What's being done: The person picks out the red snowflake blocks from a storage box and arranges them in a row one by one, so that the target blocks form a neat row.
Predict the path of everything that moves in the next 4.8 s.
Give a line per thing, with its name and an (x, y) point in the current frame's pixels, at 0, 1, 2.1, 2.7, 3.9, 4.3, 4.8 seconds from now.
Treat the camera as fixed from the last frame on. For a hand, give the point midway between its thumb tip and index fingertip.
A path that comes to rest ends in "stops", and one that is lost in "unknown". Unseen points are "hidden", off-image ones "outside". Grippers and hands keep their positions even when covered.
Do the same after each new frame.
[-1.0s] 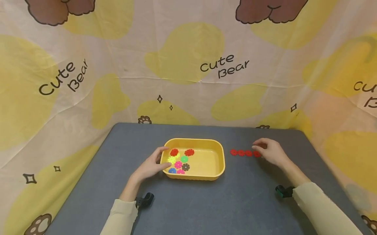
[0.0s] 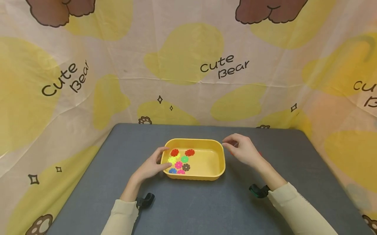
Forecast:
red snowflake block: (191, 153) (191, 153) (190, 153) (191, 155) (212, 158) (228, 154) (249, 147)
right hand: (221, 145) (192, 149) (186, 156) (186, 160) (207, 161) (222, 156) (243, 147)

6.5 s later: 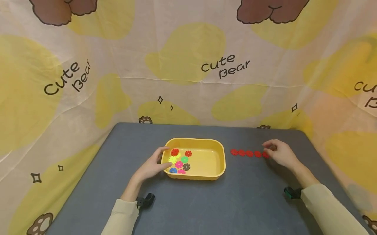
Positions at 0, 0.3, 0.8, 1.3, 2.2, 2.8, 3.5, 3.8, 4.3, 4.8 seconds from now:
right hand: (261, 148) (253, 147) (235, 149) (218, 152) (193, 150) (185, 152) (185, 156) (186, 157) (187, 158) (188, 159)

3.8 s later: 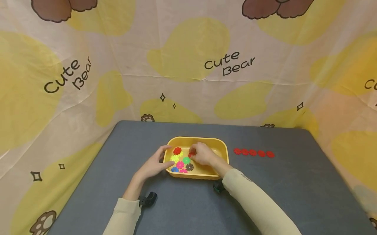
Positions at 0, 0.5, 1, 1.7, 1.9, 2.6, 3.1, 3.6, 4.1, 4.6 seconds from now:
red snowflake block: (191, 154) (192, 156) (192, 156) (193, 156) (195, 156) (206, 153) (229, 152) (257, 151) (275, 149) (280, 153)
right hand: (188, 156) (190, 157) (190, 159) (192, 157) (193, 156) (205, 153) (228, 152) (256, 152) (273, 150) (279, 154)

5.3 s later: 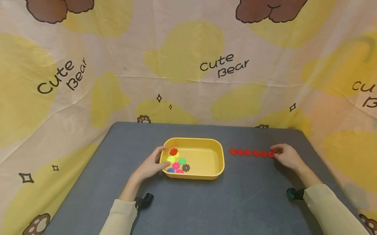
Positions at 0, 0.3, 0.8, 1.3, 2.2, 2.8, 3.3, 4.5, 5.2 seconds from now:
right hand: (271, 153) (271, 151) (257, 145) (233, 145) (199, 144) (180, 145) (171, 149) (169, 156) (169, 159)

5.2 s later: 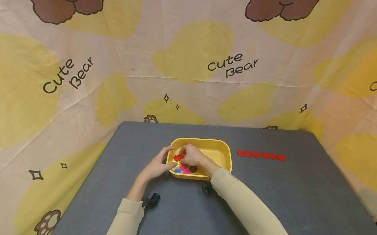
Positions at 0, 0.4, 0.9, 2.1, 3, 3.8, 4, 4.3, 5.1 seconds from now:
red snowflake block: (181, 157) (182, 157) (194, 155) (248, 156) (284, 154) (290, 157) stops
right hand: (177, 160) (179, 159) (190, 158) (244, 158) (279, 156) (286, 159) (286, 159) (284, 157) (254, 150)

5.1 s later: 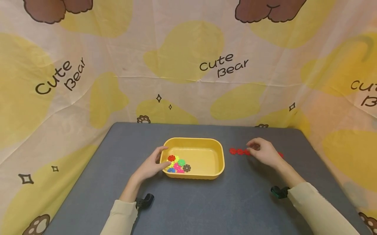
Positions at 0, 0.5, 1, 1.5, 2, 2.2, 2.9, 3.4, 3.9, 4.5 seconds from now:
red snowflake block: (171, 158) (171, 158) (171, 158) (171, 158) (171, 158) (171, 158) (170, 158) (171, 158) (174, 158) (180, 159)
right hand: (246, 148) (225, 146) (205, 145) (184, 151) (173, 156) (170, 158) (168, 160) (169, 160) (171, 160) (176, 161)

